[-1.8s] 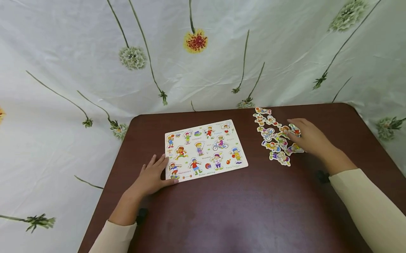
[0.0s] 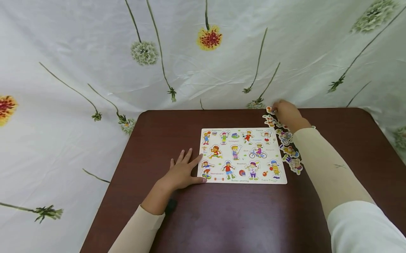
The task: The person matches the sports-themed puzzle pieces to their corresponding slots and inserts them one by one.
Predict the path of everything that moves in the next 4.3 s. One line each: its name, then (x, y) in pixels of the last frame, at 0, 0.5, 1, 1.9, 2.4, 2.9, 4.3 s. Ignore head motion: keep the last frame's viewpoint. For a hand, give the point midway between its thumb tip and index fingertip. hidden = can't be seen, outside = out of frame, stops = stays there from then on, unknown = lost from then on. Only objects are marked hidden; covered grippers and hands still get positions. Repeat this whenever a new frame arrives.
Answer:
basketball player puzzle piece: (272, 110) (259, 114) (228, 130) (210, 136) stops
right hand: (266, 112) (249, 115) (218, 131) (201, 137) (203, 132) (237, 116) (261, 120)

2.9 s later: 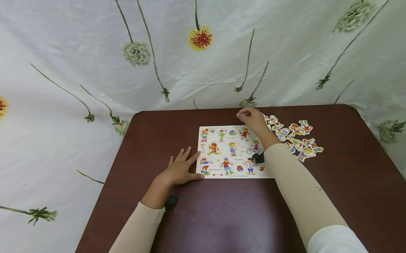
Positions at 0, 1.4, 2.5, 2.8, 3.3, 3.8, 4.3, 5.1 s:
soccer player puzzle piece: (265, 119) (262, 117) (244, 135) stops
right hand: (230, 115) (254, 118) (237, 133) (237, 133) (236, 133) (241, 121) (262, 115) (267, 122)

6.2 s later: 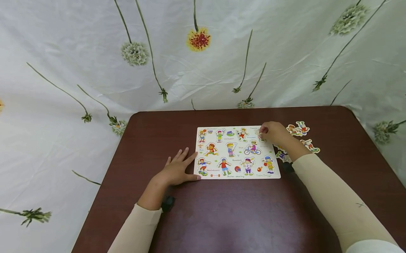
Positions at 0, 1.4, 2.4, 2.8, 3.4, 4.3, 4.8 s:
puzzle piece of child in purple cap and numbered jersey: hidden (287, 159) (285, 158) (284, 157) (255, 166) (248, 166) (247, 166)
right hand: (252, 134) (279, 131) (276, 157) (275, 156) (247, 165) (238, 166) (247, 159)

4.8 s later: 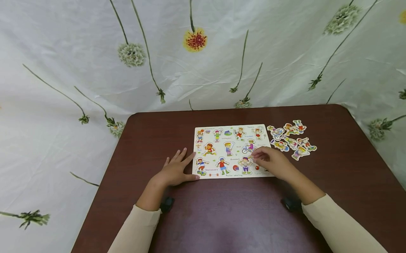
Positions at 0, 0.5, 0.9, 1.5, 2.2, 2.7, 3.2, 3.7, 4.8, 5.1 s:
puzzle piece of blond child in purple outfit: (301, 152) (300, 152) (300, 152) (300, 152) (291, 151) (264, 149) (238, 147) (229, 148) stops
right hand: (245, 158) (277, 147) (288, 150) (289, 153) (279, 150) (254, 147) (228, 147) (220, 150) (239, 135) (255, 135)

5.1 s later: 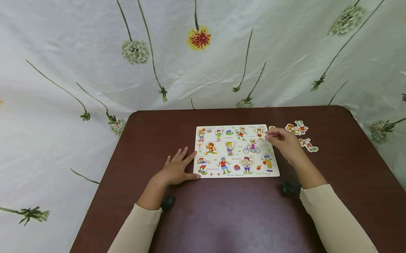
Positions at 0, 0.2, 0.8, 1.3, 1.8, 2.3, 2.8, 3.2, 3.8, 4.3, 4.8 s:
table tennis player puzzle piece: hidden hidden (281, 145) (280, 144) (274, 154) (269, 162) stops
right hand: (257, 134) (266, 136) (272, 144) (272, 144) (265, 154) (260, 162) (258, 163) (265, 153) (297, 139) (297, 141) (297, 144)

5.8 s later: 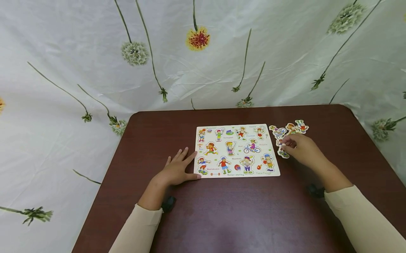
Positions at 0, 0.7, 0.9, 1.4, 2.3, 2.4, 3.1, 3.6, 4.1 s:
skateboarder puzzle piece: (282, 148) (229, 160) (217, 159) (202, 164) stops
right hand: (273, 145) (221, 157) (210, 159) (195, 162) (194, 162) (195, 158) (235, 137) (268, 130) (282, 135)

